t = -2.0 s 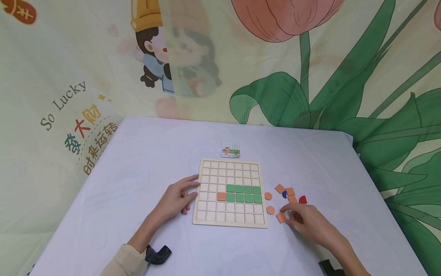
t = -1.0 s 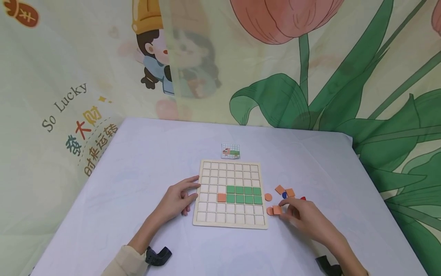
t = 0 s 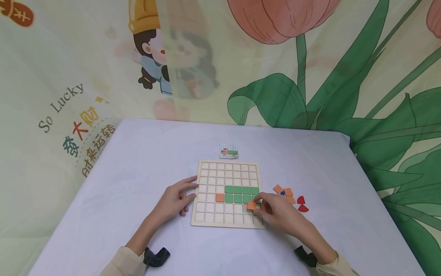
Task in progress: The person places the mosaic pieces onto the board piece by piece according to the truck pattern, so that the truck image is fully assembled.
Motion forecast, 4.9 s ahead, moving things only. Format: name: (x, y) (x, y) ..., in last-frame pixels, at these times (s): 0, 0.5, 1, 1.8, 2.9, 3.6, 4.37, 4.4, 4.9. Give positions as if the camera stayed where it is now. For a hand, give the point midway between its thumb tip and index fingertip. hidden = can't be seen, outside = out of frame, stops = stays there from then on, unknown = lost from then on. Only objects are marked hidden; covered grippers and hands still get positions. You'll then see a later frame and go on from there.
orange square tile: (252, 205) (240, 201) (225, 201) (212, 198) stops
right hand: (252, 210) (240, 206) (225, 204) (212, 199) (217, 197) (253, 192) (276, 189) (277, 190) (280, 194)

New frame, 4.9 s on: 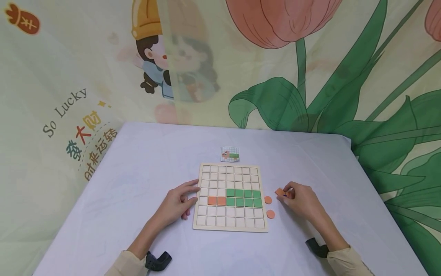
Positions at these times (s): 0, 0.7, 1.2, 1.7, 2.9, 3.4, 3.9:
orange square tile: (280, 192) (279, 192) (272, 191) (253, 196) (221, 199) (208, 199) (204, 200)
right hand: (281, 197) (282, 197) (274, 196) (254, 199) (220, 201) (209, 202) (204, 202)

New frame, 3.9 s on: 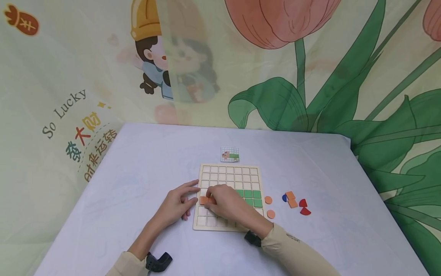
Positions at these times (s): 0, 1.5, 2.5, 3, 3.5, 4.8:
orange square tile: (290, 195) (290, 195) (290, 195) (290, 195) (290, 196) (281, 194)
right hand: (204, 203) (220, 200) (274, 198) (291, 197) (293, 197) (284, 198)

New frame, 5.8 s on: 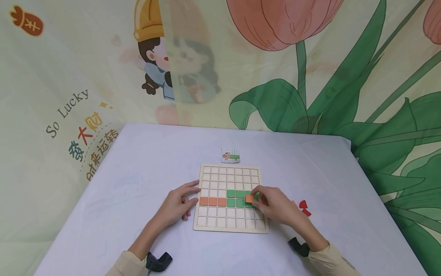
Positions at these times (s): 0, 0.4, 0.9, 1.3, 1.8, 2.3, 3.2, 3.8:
orange square tile: (249, 199) (240, 195) (232, 192) (226, 191) (222, 193) stops
right hand: (251, 203) (241, 198) (232, 195) (225, 195) (223, 195) (223, 195) (243, 197) (269, 198)

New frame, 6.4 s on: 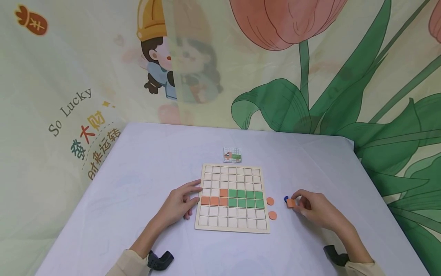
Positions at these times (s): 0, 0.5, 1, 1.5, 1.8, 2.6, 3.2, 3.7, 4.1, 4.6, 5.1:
orange square tile: (291, 203) (280, 200) (269, 199) (257, 195) (250, 193) (229, 185) (224, 184) stops
right hand: (292, 206) (282, 204) (271, 202) (257, 198) (250, 196) (230, 187) (224, 186) (224, 186) (224, 186) (232, 185) (257, 191)

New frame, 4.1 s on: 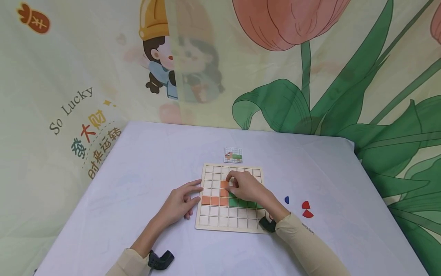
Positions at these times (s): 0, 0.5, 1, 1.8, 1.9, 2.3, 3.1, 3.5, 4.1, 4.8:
red quarter-circle tile: (306, 205) (306, 205) hidden hidden hidden hidden (306, 205) (305, 205) (305, 204) (294, 198)
right hand: (224, 186) (233, 185) (258, 191) (285, 200) (288, 201) (297, 203) (308, 208) (309, 208) (308, 207) (296, 201)

